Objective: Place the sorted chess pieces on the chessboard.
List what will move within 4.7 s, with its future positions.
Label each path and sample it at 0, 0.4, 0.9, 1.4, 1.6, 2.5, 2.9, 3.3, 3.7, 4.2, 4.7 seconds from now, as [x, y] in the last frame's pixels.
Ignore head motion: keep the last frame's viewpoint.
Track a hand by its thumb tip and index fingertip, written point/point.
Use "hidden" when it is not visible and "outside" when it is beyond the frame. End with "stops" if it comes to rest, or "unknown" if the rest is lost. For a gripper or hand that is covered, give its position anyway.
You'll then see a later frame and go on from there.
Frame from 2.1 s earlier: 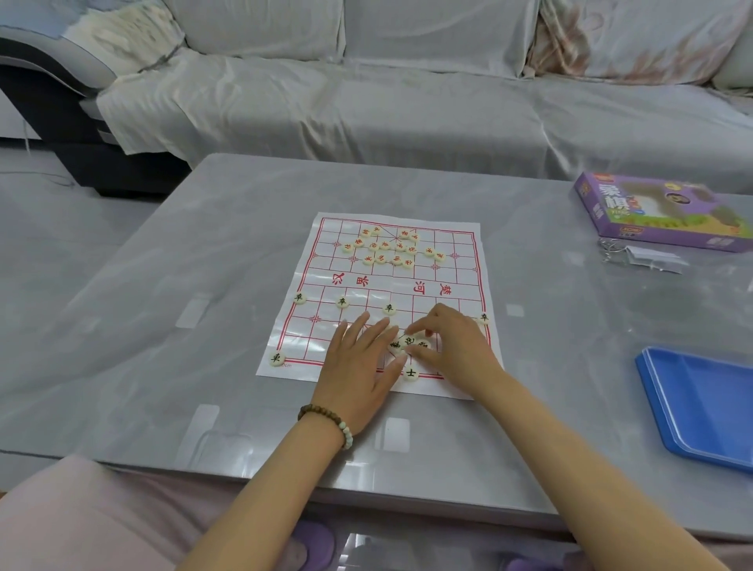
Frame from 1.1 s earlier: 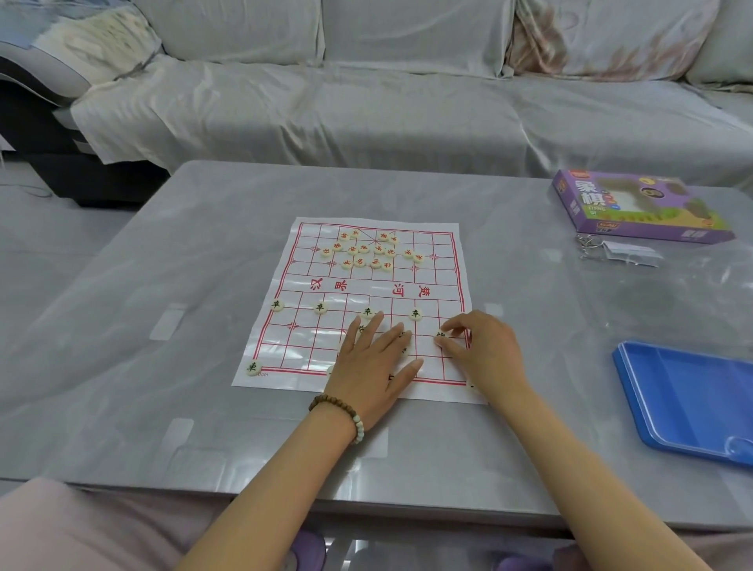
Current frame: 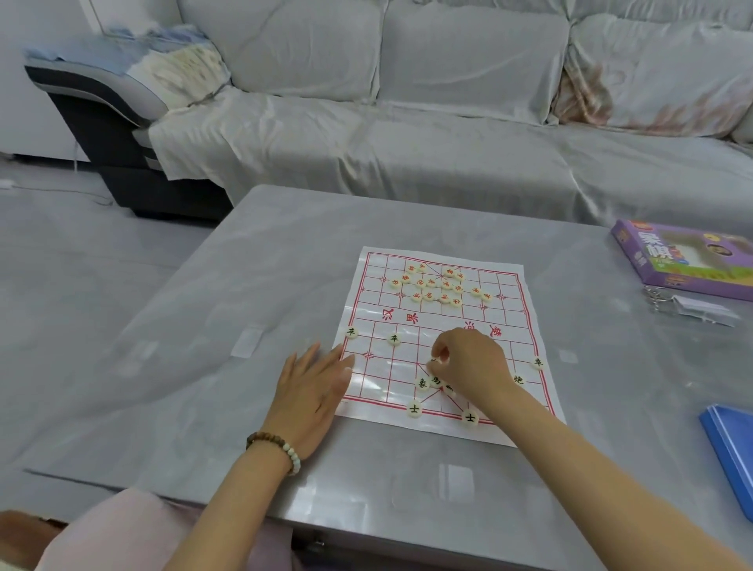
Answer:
round black cannon chess piece: [437, 363] [372, 357] stops
round black general chess piece: hidden [479, 390] [479, 390] [479, 390] [479, 390] [479, 390] [479, 390] [479, 390] [481, 395] [441, 413] [441, 411]
left hand: [347, 375]/[354, 345] [333, 374]/[351, 346] [334, 372]/[351, 347] [351, 376]/[358, 345] [384, 382]/[386, 352] [433, 386]/[425, 366] [450, 382]/[441, 361] [461, 382]/[452, 365] [432, 392]/[421, 362] [424, 416]/[414, 398] [422, 412]/[415, 396]
right hand: [428, 356]/[431, 348] [366, 354]/[365, 343] [364, 353]/[367, 343] [418, 346]/[415, 332] [468, 349]/[464, 339] [470, 375]/[466, 359] [480, 390]/[475, 370] [482, 388]/[473, 369] [474, 398]/[466, 386] [440, 412]/[430, 392] [433, 410]/[436, 396]

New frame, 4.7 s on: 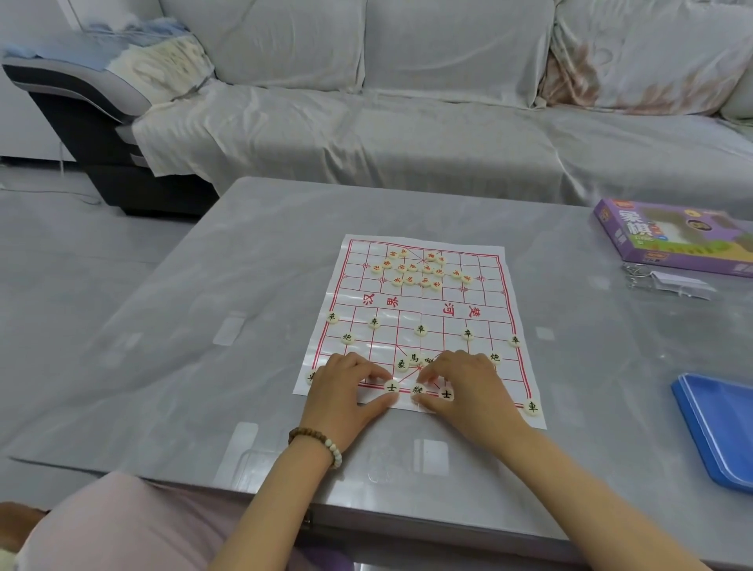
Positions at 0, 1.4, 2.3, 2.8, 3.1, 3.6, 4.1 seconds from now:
round black elephant chess piece: [428, 361] [428, 361] [428, 361] [433, 362] [470, 374] [474, 398] [474, 398]
left hand: [399, 390]/[393, 376] [435, 380]/[430, 359] [422, 371]/[411, 346] [420, 358]/[408, 334] [451, 387]/[444, 361] [464, 395]/[455, 370] [462, 396]/[453, 372]
right hand: [410, 389]/[414, 375] [440, 365]/[436, 353] [440, 368]/[435, 351] [427, 363]/[424, 350] [464, 381]/[470, 367] [472, 400]/[473, 384] [472, 398]/[469, 385]

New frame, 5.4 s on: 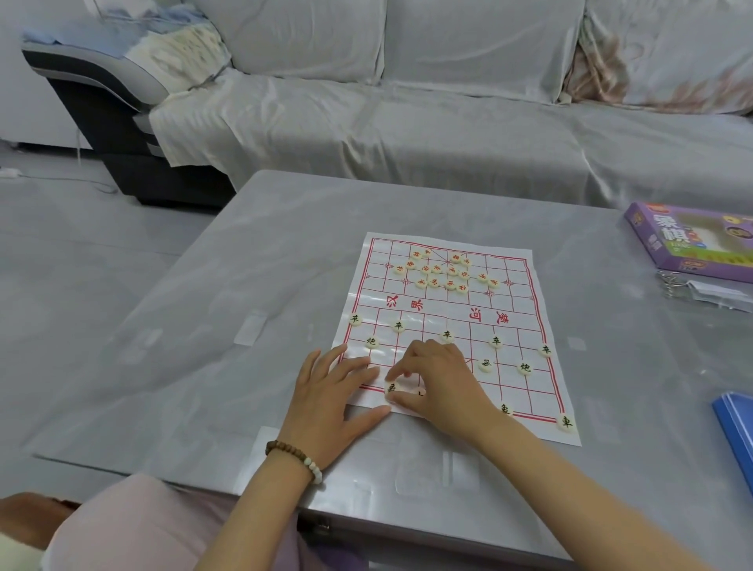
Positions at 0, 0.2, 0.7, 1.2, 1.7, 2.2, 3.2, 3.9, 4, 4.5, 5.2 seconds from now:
round black horse chess piece: hidden hidden [442, 366] [544, 389] [546, 414] [546, 416] [531, 416] stops
round black horse chess piece: [486, 364] [486, 364] [486, 364] [486, 364] [486, 364] [486, 364] [401, 370] [364, 383] [364, 384] [363, 385] hidden
left hand: [391, 403]/[380, 367] [392, 404]/[379, 364] [419, 399]/[404, 358] [505, 407]/[493, 373] [520, 414]/[507, 390] [519, 413]/[506, 391] [346, 384]/[344, 352] [328, 375]/[338, 350] [328, 374]/[338, 351] [330, 374]/[338, 352] [430, 373]/[428, 345]
right hand: [383, 385]/[381, 370] [382, 387]/[382, 372] [432, 365]/[429, 347] [530, 395]/[531, 377] [530, 421]/[530, 400] [530, 420]/[530, 405] [391, 371]/[389, 354] [352, 384]/[361, 368] [350, 388]/[360, 366] [352, 385]/[361, 368] [463, 386]/[447, 357]

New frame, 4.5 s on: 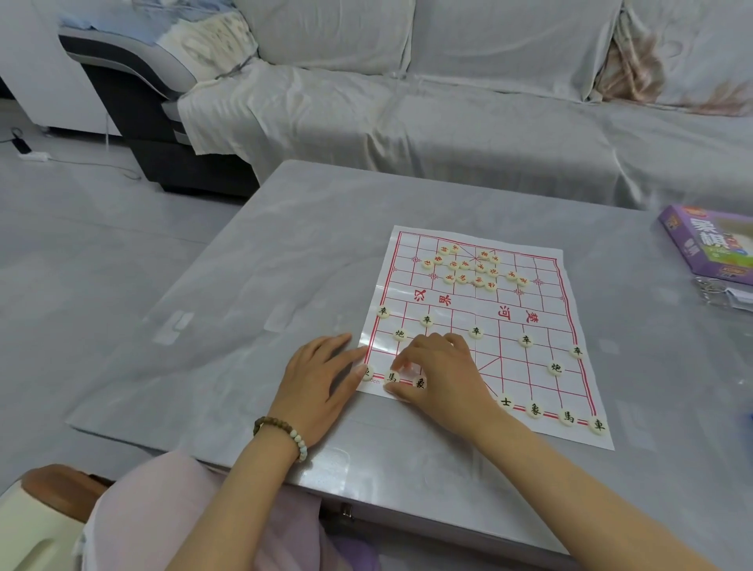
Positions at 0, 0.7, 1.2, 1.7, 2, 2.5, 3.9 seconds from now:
round black horse chess piece: [392, 377] hidden hidden [376, 382] stops
left hand: [362, 364]/[366, 343] [461, 369]/[457, 340] [463, 381]/[447, 342] [461, 272]/[454, 268] [460, 272]/[444, 243] [457, 286]/[444, 245] [462, 282]/[461, 253]
right hand: [382, 377]/[390, 360] [495, 383]/[477, 353] [480, 387]/[464, 353] [516, 304]/[507, 287] [511, 289]/[514, 268] [488, 274]/[486, 259] [491, 280]/[492, 270]

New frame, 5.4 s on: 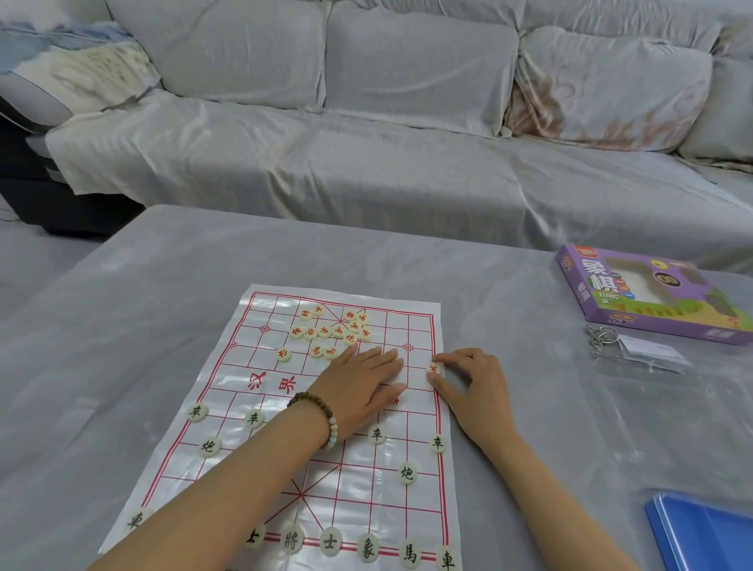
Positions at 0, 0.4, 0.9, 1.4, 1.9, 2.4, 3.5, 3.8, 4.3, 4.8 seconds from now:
round red soldier chess piece: hidden hidden [340, 328] [375, 320] [384, 363] stops
round red soldier chess piece: hidden hidden hidden hidden hidden hidden hidden [351, 332] [335, 352] [334, 357]
left hand: [401, 380]/[406, 351] [332, 397]/[344, 347] [334, 386]/[339, 346] [341, 382]/[348, 344] [349, 384]/[351, 341] [344, 391]/[349, 355] [328, 356]/[330, 323] [286, 375]/[309, 332] [296, 369]/[308, 329] [312, 360]/[313, 324]
right hand: [428, 371]/[432, 355] [394, 357]/[395, 333] [336, 326]/[338, 314] [369, 319]/[375, 313] [377, 363]/[385, 350] [376, 363]/[384, 354] [373, 316]/[371, 310] [343, 337]/[347, 324] [324, 354]/[327, 338] [357, 314]/[361, 309]

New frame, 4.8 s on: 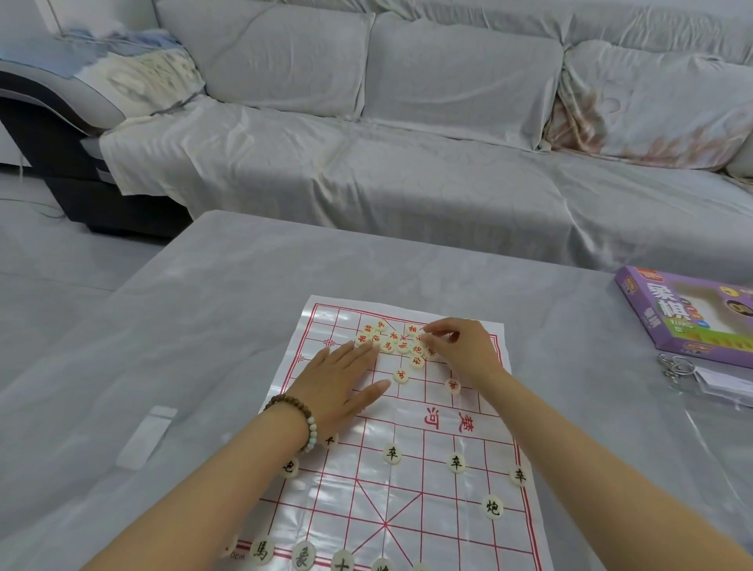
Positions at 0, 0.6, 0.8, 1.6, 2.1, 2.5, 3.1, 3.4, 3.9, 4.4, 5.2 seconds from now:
round red soldier chess piece: hidden hidden hidden [396, 333] [357, 367] [347, 369] stops
left hand: [385, 380]/[380, 341] [376, 359]/[370, 329] [387, 363]/[387, 340] [333, 342]/[330, 314] [318, 341]/[327, 312] [321, 341]/[327, 311] [314, 345]/[324, 311] [320, 341]/[323, 312] stops
right hand: [422, 332]/[423, 326] [425, 332]/[424, 329] [418, 337]/[420, 330] [391, 332]/[400, 328] [348, 370]/[353, 351] [339, 363]/[347, 351] [395, 366]/[397, 352] [399, 349]/[400, 339] [435, 336]/[416, 341] [422, 341]/[416, 339] [379, 320]/[383, 313]

